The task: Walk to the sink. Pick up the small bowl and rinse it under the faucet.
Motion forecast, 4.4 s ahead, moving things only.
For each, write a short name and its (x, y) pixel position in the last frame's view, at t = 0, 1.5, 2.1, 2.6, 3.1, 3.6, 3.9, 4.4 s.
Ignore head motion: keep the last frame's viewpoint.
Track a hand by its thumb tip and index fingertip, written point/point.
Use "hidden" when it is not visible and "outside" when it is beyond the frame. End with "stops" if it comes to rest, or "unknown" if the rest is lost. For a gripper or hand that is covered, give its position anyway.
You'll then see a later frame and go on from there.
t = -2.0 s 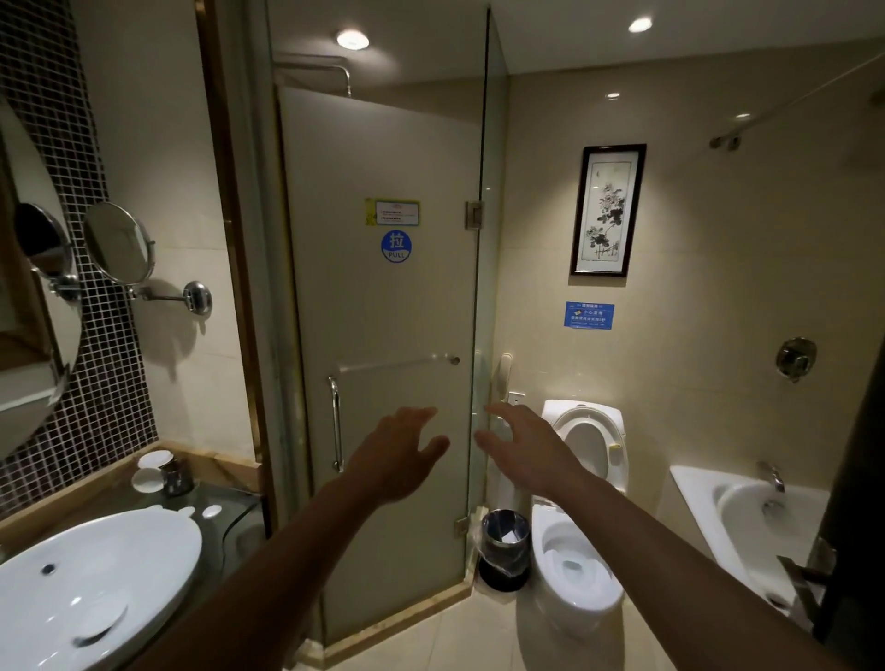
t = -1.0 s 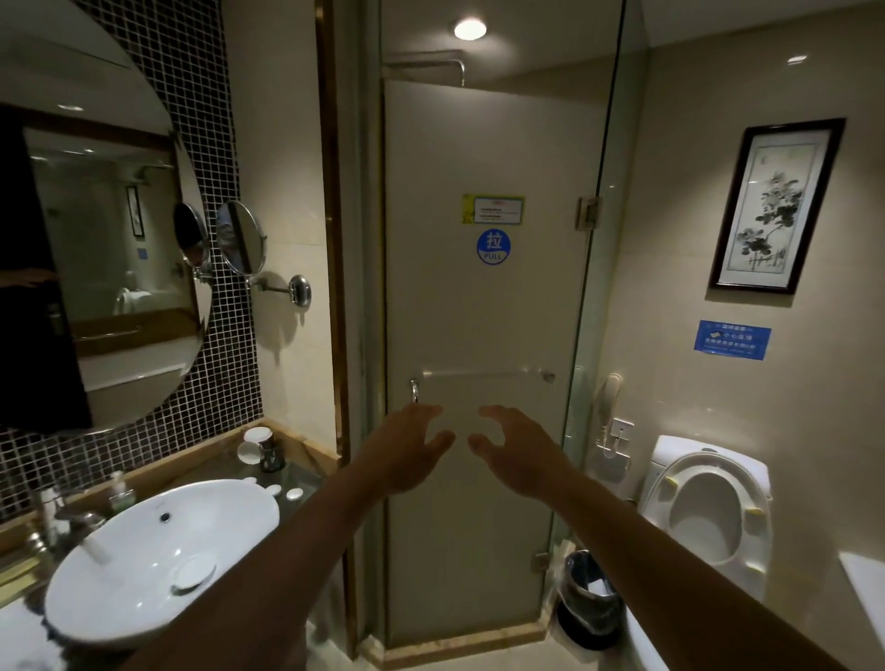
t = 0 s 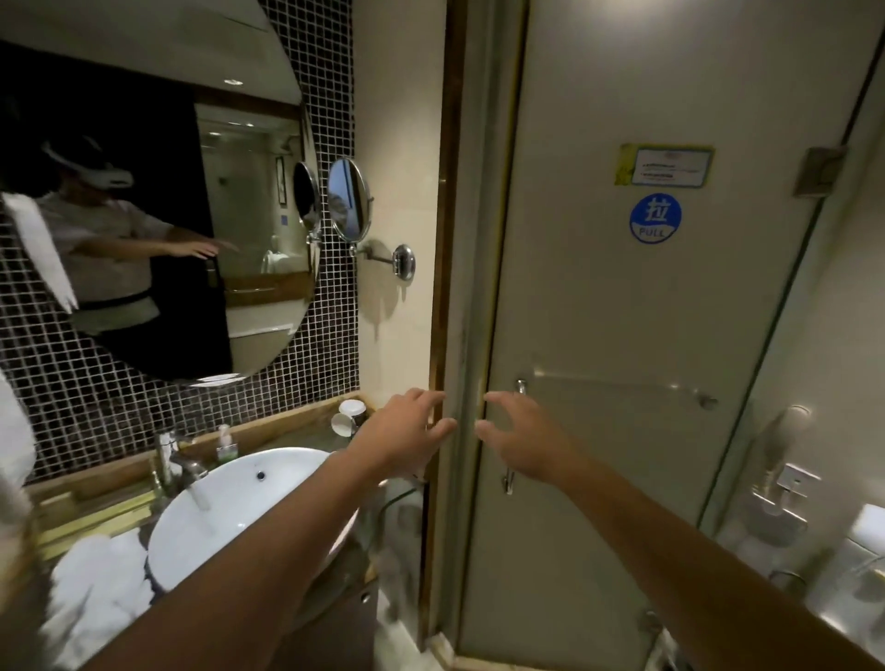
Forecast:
small white shell-shaped bowl: (276, 539) (276, 539) (276, 539) (276, 539) (276, 539) (276, 539) (276, 538) (264, 519)
left hand: (456, 416)/(445, 389) (298, 368)/(290, 354) (256, 371)/(246, 361) (243, 396)/(248, 393) (245, 444)/(242, 441) (252, 519)/(250, 524) (257, 533)/(256, 536) (248, 505)/(248, 509)
right hand: (477, 423)/(486, 393) (304, 372)/(308, 358) (271, 372)/(269, 361) (250, 403)/(244, 398) (255, 453)/(249, 454) (277, 499)/(269, 507) (278, 511)/(269, 521) (273, 496)/(262, 506)

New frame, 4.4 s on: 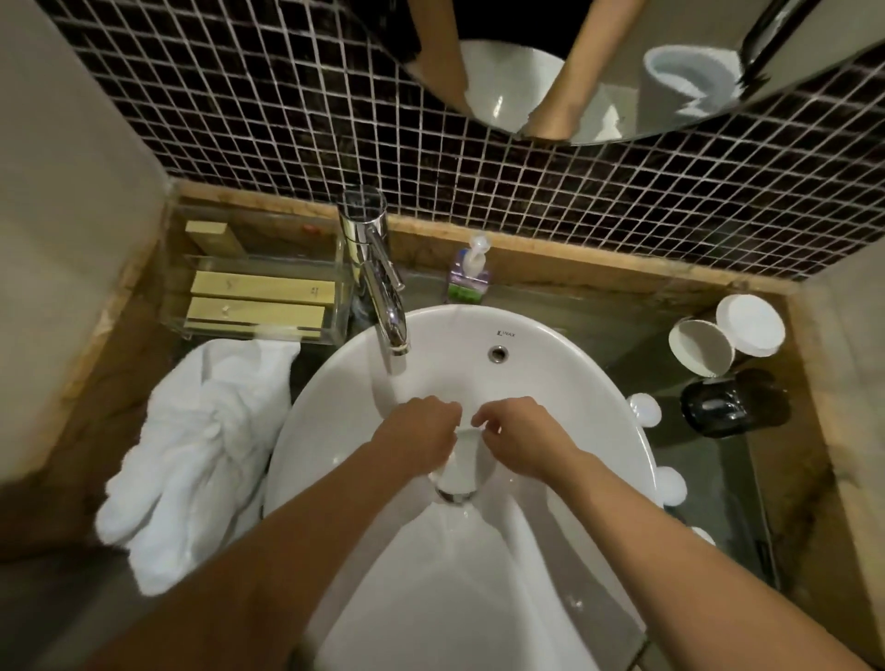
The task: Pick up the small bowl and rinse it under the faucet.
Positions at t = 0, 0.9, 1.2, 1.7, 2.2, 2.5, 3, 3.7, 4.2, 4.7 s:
small white shell-shaped bowl: (463, 461) (377, 446) (322, 448) (306, 437) (343, 415) (349, 431) (371, 413) (366, 423) (364, 457) (359, 439)
crumpled white hand towel: (198, 450) (198, 450) (195, 478) (192, 508) (190, 461) (195, 460) (214, 465) (217, 479) (200, 484) (194, 485)
left hand: (452, 420)/(450, 419) (359, 399)/(346, 390) (208, 429)/(201, 386) (205, 415)/(211, 372) (314, 434)/(327, 404) (288, 457)/(311, 427) (346, 435)/(355, 407) (341, 412)/(342, 392) (346, 420)/(343, 388) (329, 414)/(326, 383)
right hand: (497, 428)/(473, 423) (401, 410)/(397, 395) (365, 404)/(356, 398) (351, 408)/(355, 411) (371, 388)/(367, 395) (388, 395)/(383, 402) (393, 378)/(387, 391) (388, 411)/(382, 412) (379, 411)/(368, 411) (393, 413)/(368, 397)

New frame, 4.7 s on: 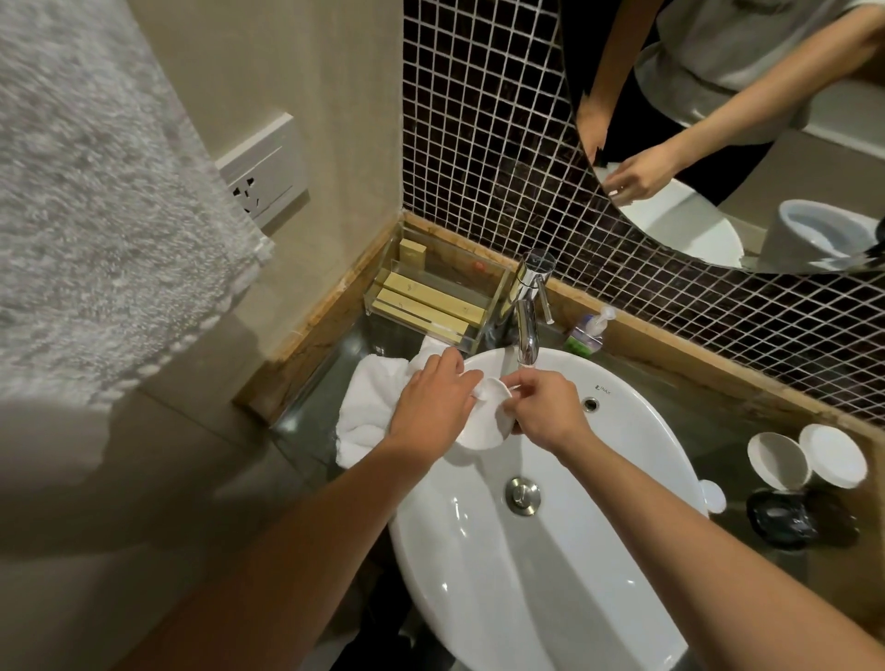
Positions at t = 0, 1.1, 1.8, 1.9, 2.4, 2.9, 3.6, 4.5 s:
small white shell-shaped bowl: (485, 418) (486, 427) (489, 414) (491, 410) (501, 397) (503, 395) (507, 406) (461, 393)
left hand: (473, 392)/(475, 371) (476, 389)/(488, 376) (492, 377)/(496, 358) (490, 376)/(495, 361) (501, 404)/(512, 395) (505, 404)/(516, 405) (500, 390)/(517, 389) (427, 405)/(447, 386)
right hand: (513, 409)/(498, 392) (503, 408)/(498, 397) (497, 408)/(492, 391) (496, 406)/(490, 390) (510, 393)/(505, 386) (508, 404)/(502, 393) (512, 400)/(505, 394) (479, 384)/(479, 375)

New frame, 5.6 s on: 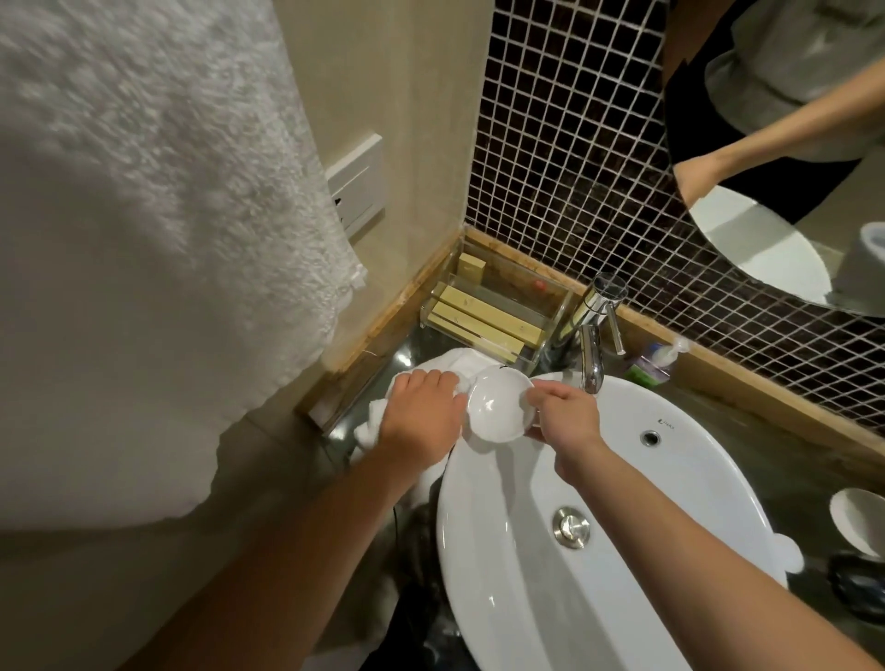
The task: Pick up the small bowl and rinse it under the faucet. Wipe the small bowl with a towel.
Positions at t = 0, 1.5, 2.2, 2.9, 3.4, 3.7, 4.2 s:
small white shell-shaped bowl: (501, 404) (801, 469) (766, 468) (764, 462) (777, 463) (767, 458) (767, 458)
crumpled white hand towel: (419, 415) (446, 390) stops
left hand: (459, 397)/(457, 382) (813, 446)/(803, 429) (774, 450)/(763, 439) (771, 444)/(758, 431) (784, 467)/(785, 441) (810, 519)/(812, 507) (810, 577)/(812, 554)
right hand: (528, 397)/(522, 387) (826, 485)/(851, 470) (790, 482)/(797, 468) (784, 471)/(795, 461) (801, 491)/(803, 479) (801, 541)/(795, 523) (794, 626)/(799, 601)

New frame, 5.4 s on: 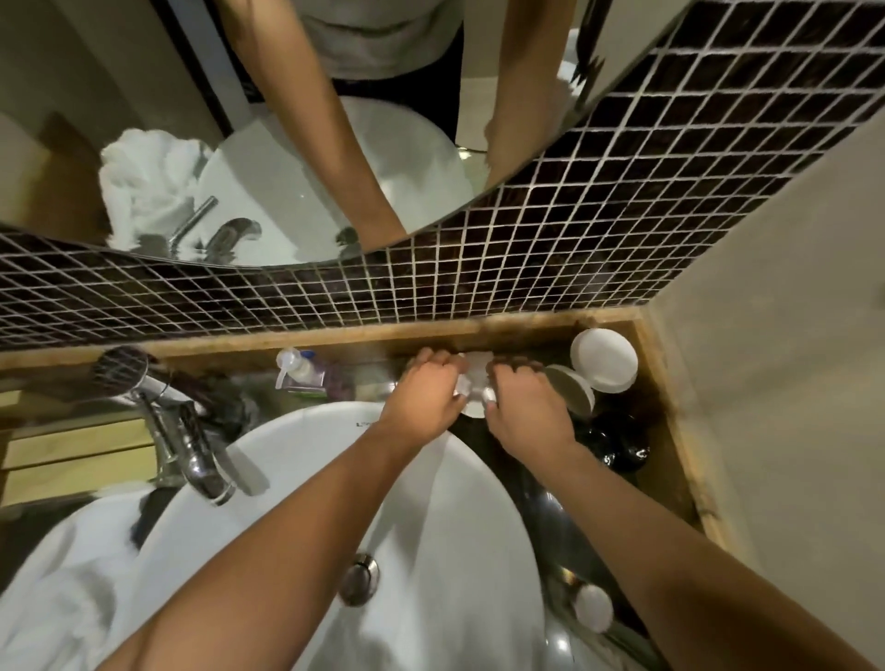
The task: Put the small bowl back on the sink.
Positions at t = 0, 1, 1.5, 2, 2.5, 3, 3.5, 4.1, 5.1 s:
small round white soap: (593, 607) (593, 607) (587, 609) (581, 611) (565, 540) (510, 413) hidden hidden (471, 377)
left hand: (463, 390)/(467, 363) (481, 417)/(481, 389) (523, 525)/(516, 486) (561, 591)/(556, 545) (537, 534)/(532, 504) (491, 416)/(486, 393) (468, 393)/(466, 372) (464, 392)/(463, 356) (476, 382)/(467, 360)
right hand: (485, 406)/(488, 370) (497, 419)/(497, 392) (549, 561)/(557, 515) (584, 627)/(588, 583) (573, 551)/(568, 512) (515, 422)/(515, 399) (480, 397)/(470, 365) (496, 396)/(489, 357) (488, 396)/(485, 363)

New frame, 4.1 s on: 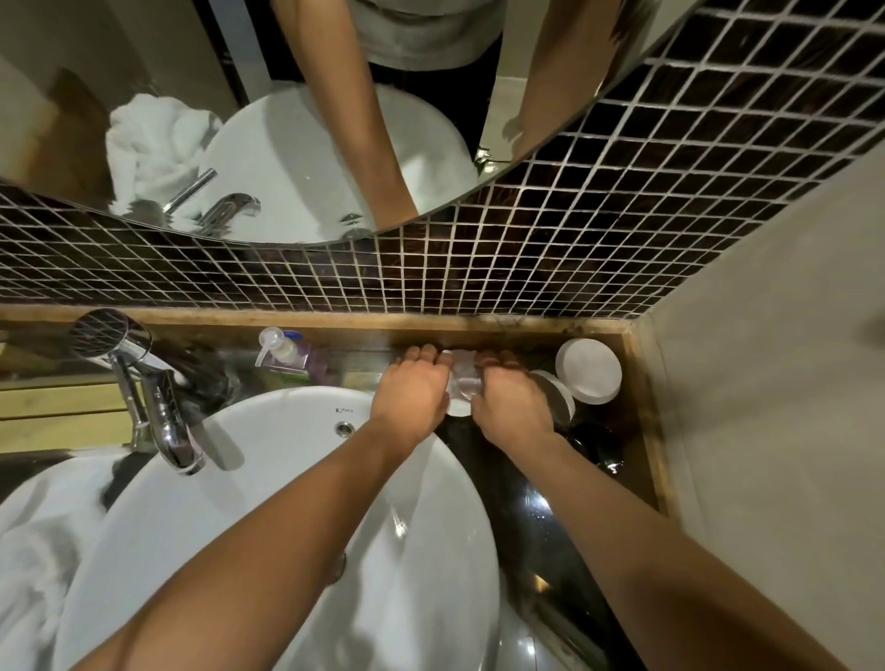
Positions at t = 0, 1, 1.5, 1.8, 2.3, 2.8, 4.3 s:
left hand: (446, 388)/(449, 353) (459, 380)/(452, 357) (466, 383)/(461, 356) (461, 383)/(456, 359) (464, 392)/(459, 358) (472, 409)/(464, 355) (440, 396)/(434, 363)
right hand: (478, 396)/(476, 357) (470, 394)/(471, 362) (469, 391)/(474, 361) (476, 389)/(477, 356) (477, 390)/(478, 355) (473, 380)/(481, 350) (489, 392)/(499, 354)

